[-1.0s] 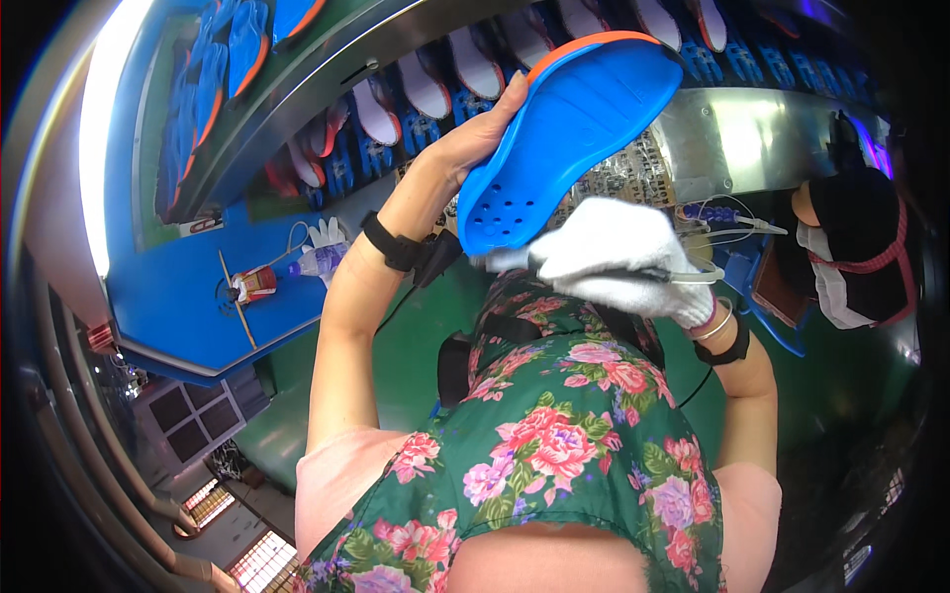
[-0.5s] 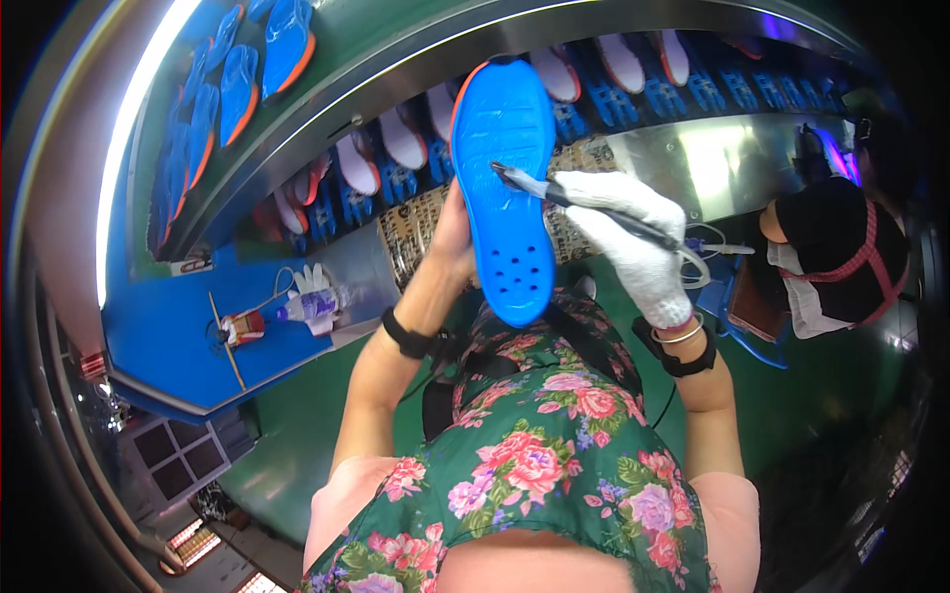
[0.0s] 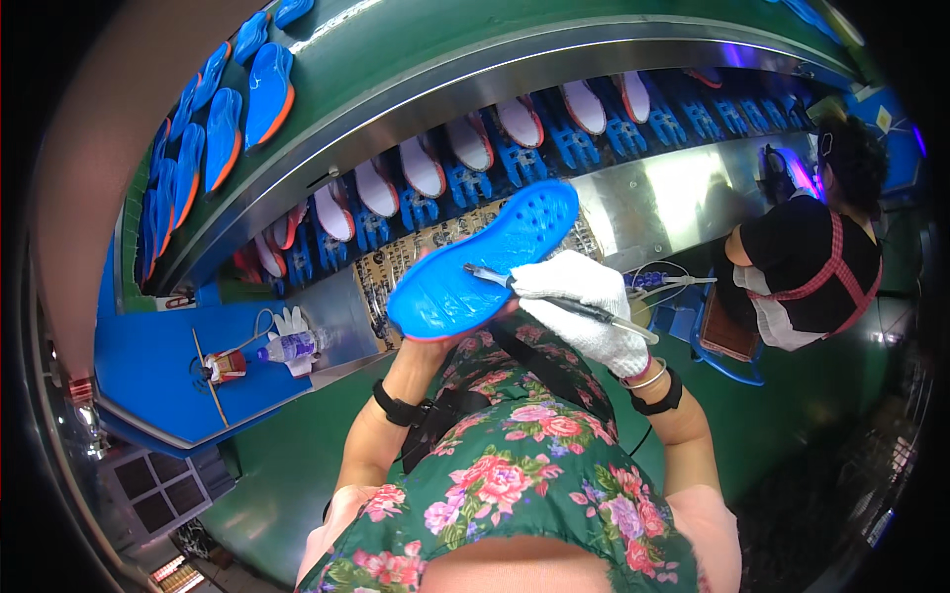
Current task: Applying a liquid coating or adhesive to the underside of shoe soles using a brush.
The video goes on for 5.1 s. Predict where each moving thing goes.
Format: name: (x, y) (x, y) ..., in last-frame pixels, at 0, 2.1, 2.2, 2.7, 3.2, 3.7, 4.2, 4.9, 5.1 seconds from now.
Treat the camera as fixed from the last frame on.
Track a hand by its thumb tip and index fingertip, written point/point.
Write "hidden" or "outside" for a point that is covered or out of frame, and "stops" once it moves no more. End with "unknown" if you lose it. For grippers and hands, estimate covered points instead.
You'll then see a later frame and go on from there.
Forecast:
glue brush with feed tube: (546, 295) (534, 289) (531, 304) (553, 305) (534, 345) (546, 308) (541, 327) (542, 339) (532, 357)
blue shoe sole with orange edge: (484, 264) (475, 196) (473, 200) (463, 205) (479, 200) (501, 206) (542, 219) (548, 221) (535, 216)
left hand: (431, 255)/(480, 251) (428, 223)/(524, 196) (427, 223)/(524, 196) (413, 216)/(520, 188) (425, 223)/(516, 189) (433, 205)/(526, 199) (471, 205)/(542, 223) (481, 210)/(541, 231) (463, 204)/(536, 220)
right hand: (533, 305)/(526, 285) (527, 308)/(520, 289) (524, 315)/(516, 296) (536, 330)/(530, 314) (529, 355)/(520, 340) (536, 326)/(530, 305) (542, 353)/(529, 337) (538, 358)/(526, 348) (535, 368)/(525, 353)

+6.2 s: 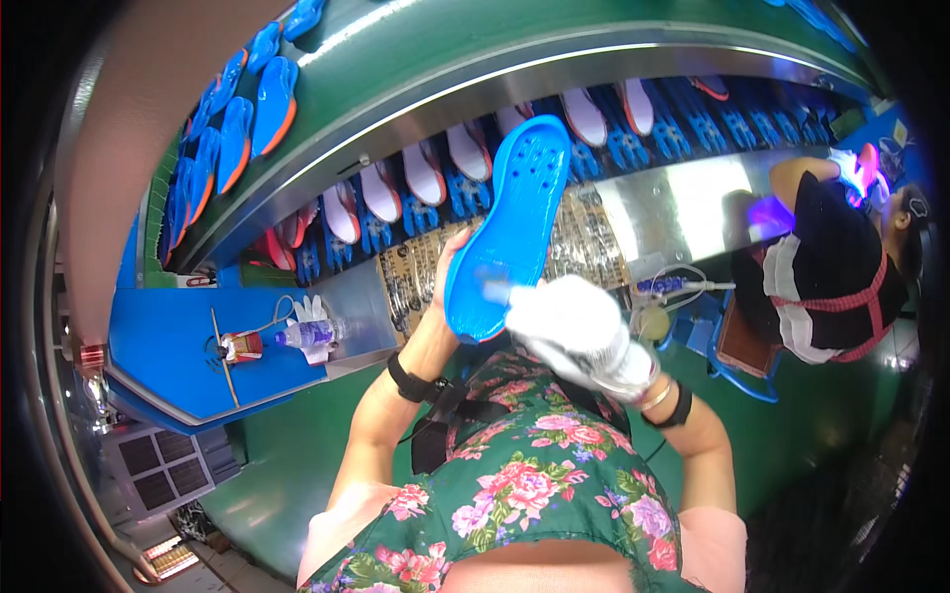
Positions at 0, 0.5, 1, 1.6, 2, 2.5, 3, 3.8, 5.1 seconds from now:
glue brush with feed tube: (546, 317) (593, 290) (568, 296) (561, 301) (602, 283) (633, 283) (624, 253) (589, 234) (562, 263)
blue shoe sole with orange edge: (512, 230) (345, 146) (318, 97) (316, 95) (318, 67) stops
blue shoe sole with orange edge: hidden outside outside outside outside outside (438, 110) (533, 251) (517, 240)
left hand: (463, 227)/(534, 230) (263, 200)/(373, 115) (299, 125)/(306, 116) (332, 88)/(277, 83) (603, 34)/outside outside (452, 175)/(412, 133) (455, 237)/(542, 211) (446, 233)/(517, 211)
right hand: (541, 325)/(523, 311) (597, 298)/(593, 276) (562, 305)/(560, 288) (554, 304)/(552, 289) (594, 285)/(592, 273) (629, 287)/(627, 274) (618, 258)/(615, 243) (581, 245)/(580, 217) (556, 275)/(551, 249)

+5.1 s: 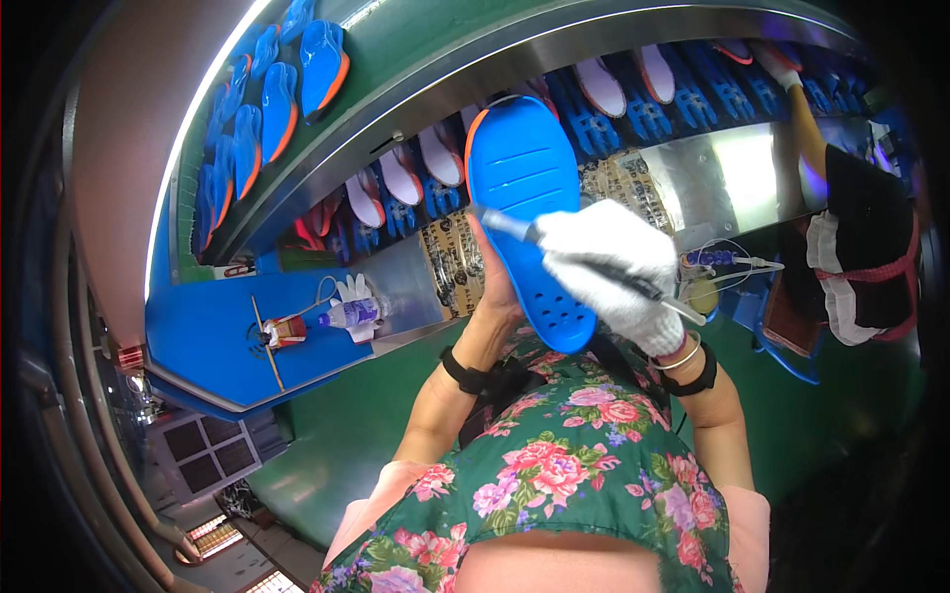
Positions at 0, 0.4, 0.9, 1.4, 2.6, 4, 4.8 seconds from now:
glue brush with feed tube: (567, 249) (577, 253) (564, 308) (584, 303) (588, 328) (632, 242) (607, 235)
blue shoe sole with orange edge: (531, 222) (524, 222) (515, 209) (505, 207) (587, 220) (563, 199) (562, 212)
left hand: (461, 219)/(535, 191) (454, 217)/(528, 189) (436, 212)/(545, 214) (433, 208)/(535, 205) (539, 164)/(578, 186) (508, 219)/(591, 192) (523, 235)/(584, 213)
right hand: (562, 260)/(554, 236) (568, 278)/(558, 258) (558, 322)/(546, 305) (576, 319)/(569, 304) (583, 337)/(570, 331) (622, 256)/(623, 231) (608, 246)/(602, 220)

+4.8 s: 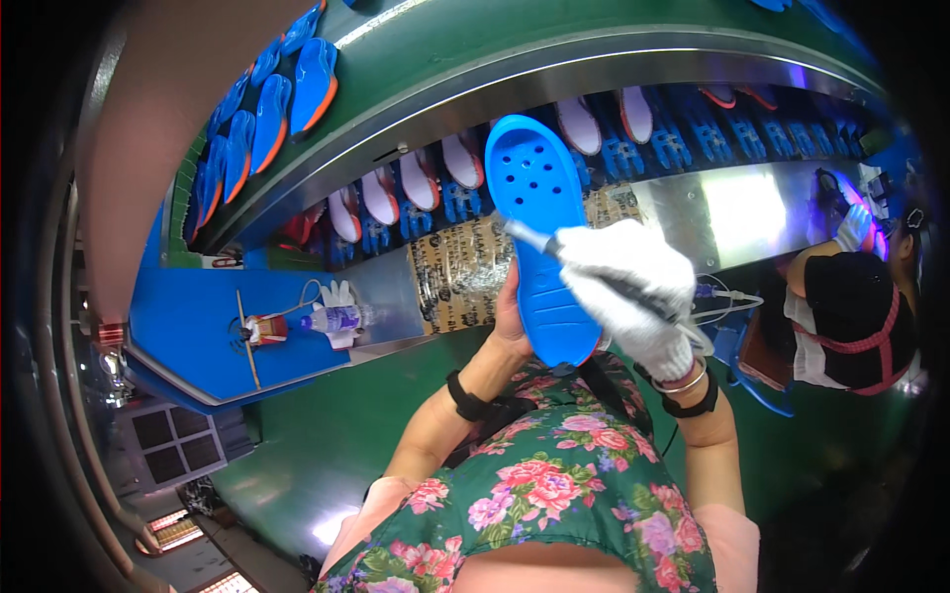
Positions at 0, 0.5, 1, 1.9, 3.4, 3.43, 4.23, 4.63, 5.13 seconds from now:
glue brush with feed tube: (582, 264) (598, 260) (571, 324) (576, 350) (614, 327) (607, 333) (632, 281) (678, 208) (606, 339)
blue shoe sole with orange edge: (543, 240) (542, 226) (532, 205) (537, 209) (629, 226) (629, 223) (588, 194) (596, 221) (533, 197)
left hand: (505, 258)/(565, 243) (500, 233)/(576, 218) (485, 222)/(578, 205) (472, 223)/(566, 209) (556, 197)/(613, 230) (558, 196)/(615, 230) (520, 186)/(594, 198) (537, 219)/(616, 231) (476, 209)/(564, 201)
right hand: (583, 274)/(578, 250) (593, 287)/(588, 263) (574, 331)/(568, 313) (570, 363)/(564, 351) (604, 355)/(598, 344) (601, 351)/(594, 343) (626, 294)/(623, 271) (663, 222)/(659, 202) (601, 352)/(593, 331)

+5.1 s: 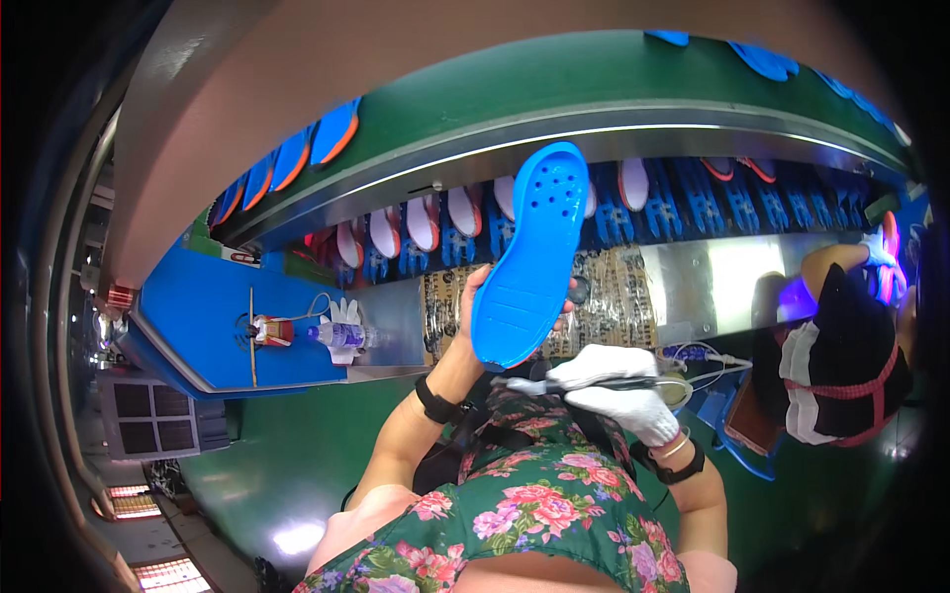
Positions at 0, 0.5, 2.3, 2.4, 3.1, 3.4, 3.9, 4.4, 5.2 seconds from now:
glue brush with feed tube: (579, 385) (593, 345) (665, 371) (665, 368) (647, 340) (665, 321) (610, 312) (613, 277) (594, 307)
blue shoe sole with orange edge: (531, 255) (387, 125) (382, 102) stops
blue shoe sole with orange edge: hidden hidden (607, 32) (599, 34) (506, 151) (530, 224) (554, 318) (562, 315) (553, 303)
left hand: (482, 259)/(560, 260) (340, 139)/(407, 105) (595, 47)/(586, 24) (583, 50)/(573, 27) (511, 219)/(487, 176) (529, 256)/(545, 236) (482, 280)/(579, 278) (499, 288)/(573, 279) (493, 277)/(561, 265)
right hand: (573, 396)/(568, 377) (588, 351)/(587, 333) (657, 368)/(657, 358) (655, 367)/(656, 356) (642, 342)/(640, 327) (659, 330)/(658, 307) (599, 322)/(601, 292) (601, 290)/(601, 263) (588, 327)/(584, 307)

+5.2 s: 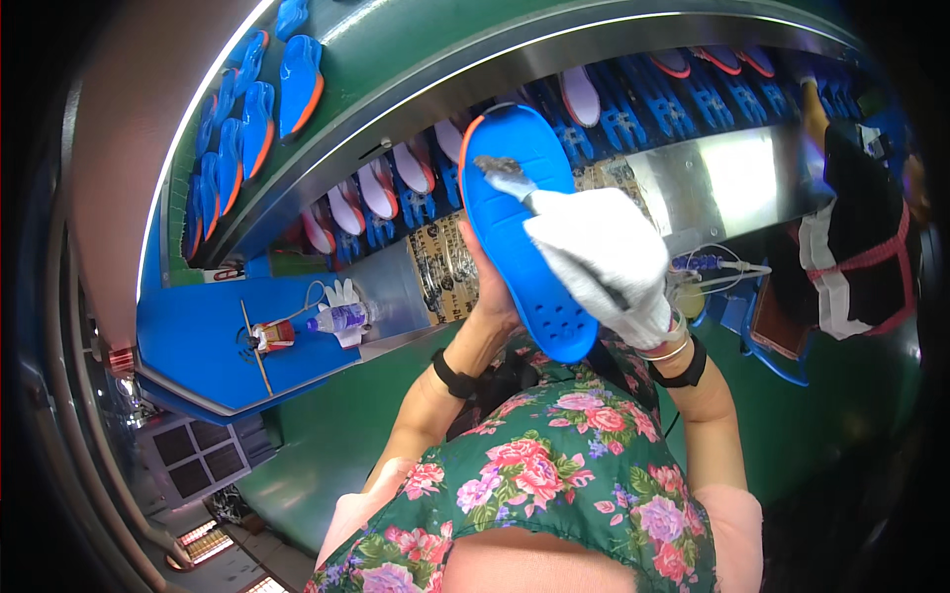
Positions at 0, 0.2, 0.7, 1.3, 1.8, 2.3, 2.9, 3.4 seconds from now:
glue brush with feed tube: (557, 225) (549, 263) (564, 290) (565, 294) (559, 335) (572, 317) (633, 248) (642, 263)
blue shoe sole with orange edge: (525, 233) (514, 224) (510, 225) (479, 207) (487, 193) (534, 197) (547, 205) (573, 229)
left hand: (451, 221)/(527, 191) (447, 223)/(522, 192) (435, 221)/(534, 199) (409, 214)/(521, 194) (409, 190)/(519, 169) (457, 154)/(568, 172) (510, 173)/(572, 179) (522, 215)/(578, 220)
right hand: (556, 249)/(543, 227) (552, 272)/(541, 245) (556, 307)/(541, 289) (560, 314)/(551, 300) (556, 339)/(548, 328) (565, 335)/(555, 323) (624, 259)/(619, 238) (627, 266)/(629, 245)

